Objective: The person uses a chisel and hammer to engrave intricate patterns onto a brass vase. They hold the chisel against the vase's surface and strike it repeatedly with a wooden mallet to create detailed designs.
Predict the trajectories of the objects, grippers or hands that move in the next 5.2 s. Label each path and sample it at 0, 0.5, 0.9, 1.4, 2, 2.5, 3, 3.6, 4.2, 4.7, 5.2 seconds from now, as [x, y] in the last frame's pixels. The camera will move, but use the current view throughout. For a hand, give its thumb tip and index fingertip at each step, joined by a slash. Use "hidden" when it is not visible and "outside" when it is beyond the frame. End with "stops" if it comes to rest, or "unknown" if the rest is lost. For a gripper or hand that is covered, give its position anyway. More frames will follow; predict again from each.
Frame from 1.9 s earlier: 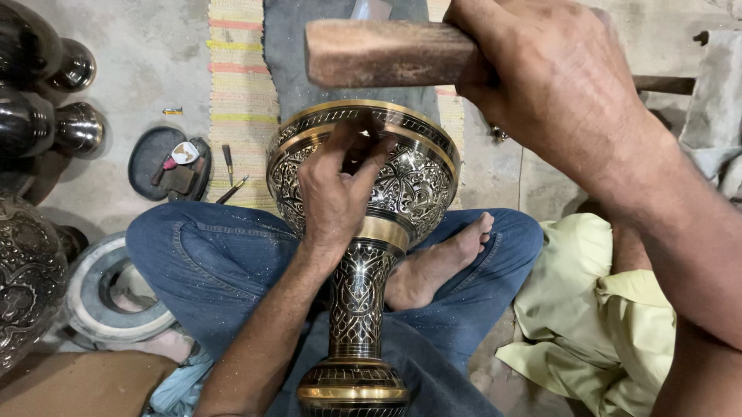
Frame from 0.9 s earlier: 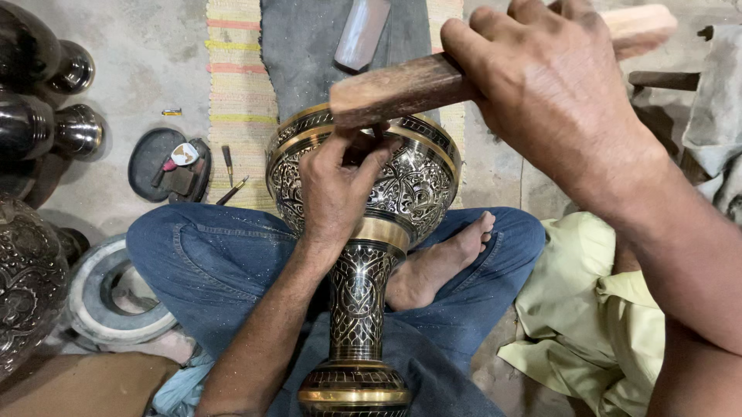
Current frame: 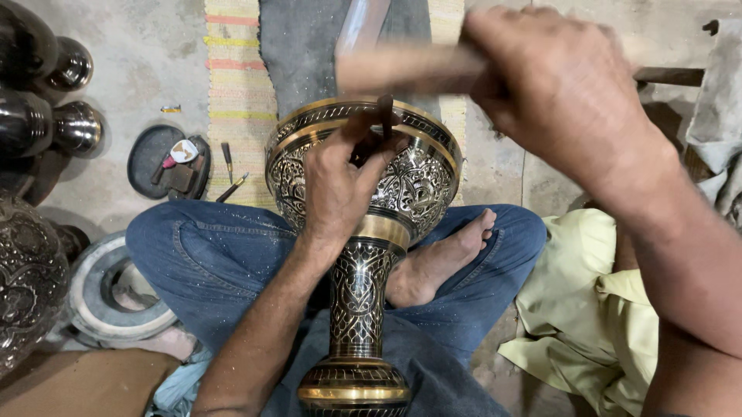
wooden mallet stick: [481, 67] [477, 72] [491, 88] [492, 93] [497, 100] [486, 151] [477, 165] [490, 183] [506, 189] [508, 181] [488, 184]
small metal chisel: [385, 120] [391, 121] [395, 127] [400, 135] [408, 134] [352, 78] [441, 149] [443, 164] [444, 167] [445, 167] [440, 170]
left hand: [392, 148]/[386, 122] [402, 146]/[392, 130] [406, 149]/[394, 130] [409, 152]/[401, 132] [416, 157]/[409, 139] [367, 101]/[364, 75] [421, 171]/[441, 145] [418, 184]/[442, 161] [422, 184]/[444, 161] [423, 187]/[446, 168] [423, 188]/[449, 169]
right hand: [482, 88]/[487, 48] [477, 97]/[489, 58] [488, 101]/[495, 60] [491, 102]/[496, 72] [489, 111]/[502, 80] [465, 182]/[501, 148] [460, 191]/[486, 161] [485, 194]/[505, 185] [487, 189]/[502, 189] [490, 200]/[509, 186] [490, 202]/[507, 187]

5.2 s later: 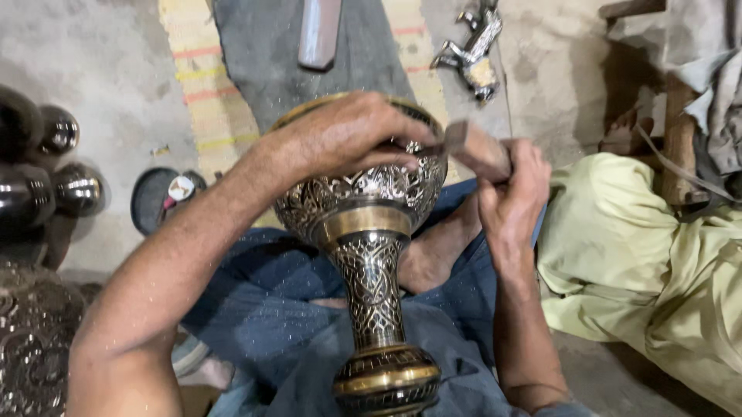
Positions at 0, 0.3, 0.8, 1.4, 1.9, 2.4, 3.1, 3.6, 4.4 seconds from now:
wooden mallet stick: [482, 154] [520, 145] [482, 154] [484, 145] [530, 127] [483, 145] [537, 125] [470, 135] [461, 131]
small metal chisel: [429, 151] [431, 149] [424, 152] [422, 146] [425, 144] [417, 146] [414, 145] [401, 145] [396, 143]
left hand: [417, 173]/[438, 147] [416, 172]/[433, 146] [408, 173]/[430, 146] [408, 169]/[426, 143] [411, 168]/[435, 139] [406, 167]/[428, 140] [401, 165]/[418, 137] [393, 167]/[406, 133] [390, 165]/[395, 137]
right hand: [488, 171]/[502, 153] [483, 153]/[501, 150] [490, 165]/[502, 148] [490, 158]/[503, 147] [484, 151]/[503, 151] [488, 156]/[503, 145] [487, 152]/[498, 154] [486, 148]/[497, 137] [479, 150]/[491, 139]

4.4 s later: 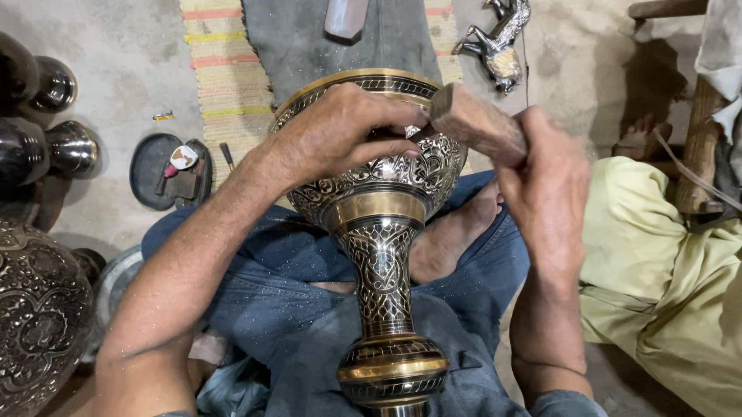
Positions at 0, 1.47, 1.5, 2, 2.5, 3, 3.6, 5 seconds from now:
wooden mallet stick: [487, 127] [487, 129] [491, 129] [527, 107] [477, 134] [506, 119] [486, 102] [514, 18]
small metal chisel: [421, 133] [409, 137] [410, 137] [418, 134] [402, 147] [411, 146] [248, 142] [353, 141]
left hand: [412, 156]/[420, 127] [408, 159]/[418, 129] [408, 159]/[417, 130] [405, 163]/[416, 128] [398, 166]/[411, 143] [399, 170]/[410, 137] [257, 148]/[266, 147] [378, 137]/[357, 125]
right hand: [503, 149]/[517, 138] [508, 140]/[520, 123] [512, 137]/[522, 119] [494, 133]/[518, 105] [501, 143]/[510, 124] [489, 149]/[513, 123] [449, 119]/[467, 103] [474, 17]/[482, 4]

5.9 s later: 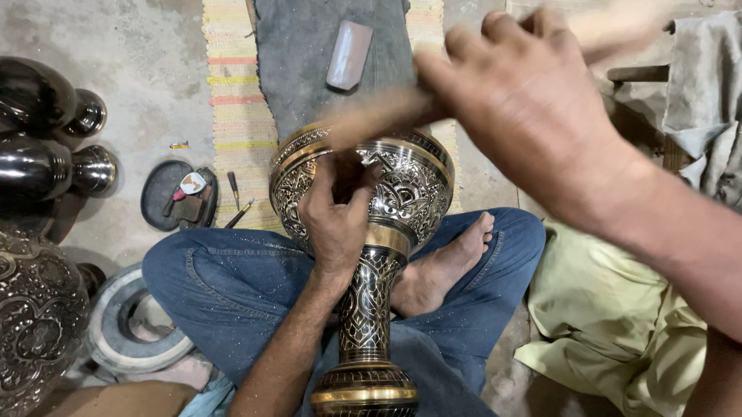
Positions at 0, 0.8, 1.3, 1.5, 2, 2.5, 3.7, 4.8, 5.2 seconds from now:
wooden mallet stick: [487, 81] [464, 96] [456, 103] [449, 106] [493, 94] [453, 110] [449, 117] [502, 126] [502, 127]
small metal chisel: [345, 169] [349, 172] [350, 165] [350, 161] [351, 181] [359, 159] [363, 163] [363, 181] [366, 178]
left hand: [363, 172]/[351, 153] [374, 173]/[361, 165] [376, 172]/[360, 164] [376, 171]/[363, 159] [375, 171]/[365, 158] [378, 173]/[365, 161] [381, 176]/[368, 164] [382, 178]/[375, 166] [388, 179]/[381, 168]
right hand: [442, 90]/[446, 65] [441, 95]/[440, 66] [454, 97]/[446, 72] [447, 103]/[438, 76] [448, 105]/[444, 82] [451, 105]/[455, 84] [459, 120]/[453, 90] [473, 130]/[477, 106] [475, 136]/[481, 104]

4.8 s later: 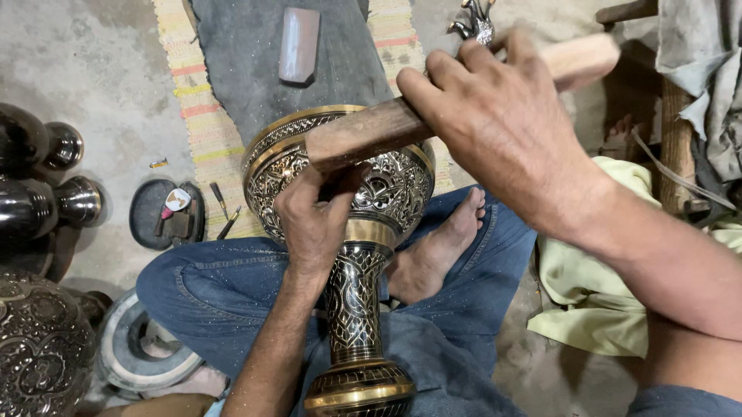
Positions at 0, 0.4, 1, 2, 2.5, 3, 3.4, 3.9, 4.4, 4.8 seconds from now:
wooden mallet stick: [460, 102] [458, 104] [425, 110] [420, 118] [461, 118] [445, 124] [441, 123] [464, 133] [467, 144] [462, 134]
small metal chisel: [337, 177] [339, 175] [347, 165] [352, 164] [351, 179] [359, 169] [375, 159] [372, 169] [370, 185] [319, 179]
left hand: [356, 172]/[348, 161] [361, 172]/[354, 162] [362, 172]/[350, 165] [365, 174]/[351, 162] [371, 176]/[360, 158] [378, 178]/[368, 164] [382, 182]/[368, 165] [386, 183]/[376, 162] [389, 187]/[381, 157] [345, 175]/[341, 160]
right hand: [432, 110]/[430, 84] [434, 117]/[431, 82] [434, 116]/[434, 83] [442, 124]/[437, 98] [451, 125]/[449, 100] [451, 132]/[451, 99] [453, 138]/[455, 106] [456, 141]/[465, 110] [465, 154]/[471, 121] [452, 164]/[462, 143]

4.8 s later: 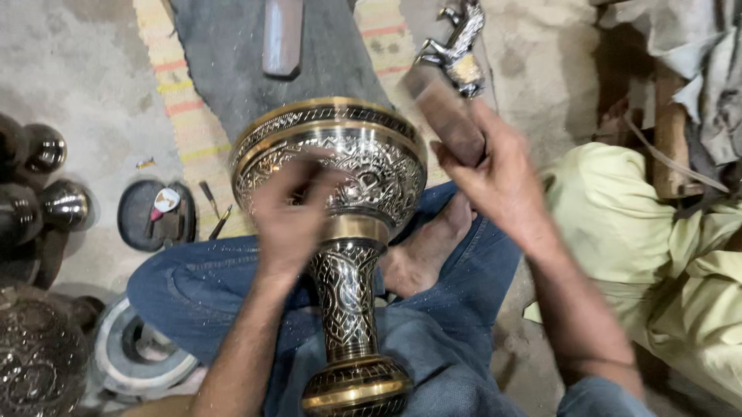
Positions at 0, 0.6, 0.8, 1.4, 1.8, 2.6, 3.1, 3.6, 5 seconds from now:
engraved black and brass vase: [339, 227] [335, 231] [348, 229] [323, 243] stops
wooden mallet stick: [454, 125] [442, 150] [424, 114] [452, 194] [434, 176] [460, 171] [457, 174] [440, 167] [435, 143]
small metal chisel: [311, 176] [189, 158] [217, 198] [322, 122] [381, 147] [376, 162] [378, 165] [372, 160] [360, 139]
left hand: [337, 171]/[332, 156] [205, 168]/[208, 165] [231, 198]/[239, 204] [326, 157]/[331, 128] [359, 179]/[380, 148] [356, 184]/[379, 161] [355, 184]/[380, 159] [355, 180]/[376, 155] [350, 167]/[362, 134]
right hand: [446, 156]/[455, 135] [418, 150]/[417, 149] [390, 126]/[409, 76] [424, 210]/[455, 197] [431, 209]/[450, 165] [451, 187]/[461, 174] [453, 193]/[472, 171] [459, 193]/[466, 172] [459, 175]/[466, 162]

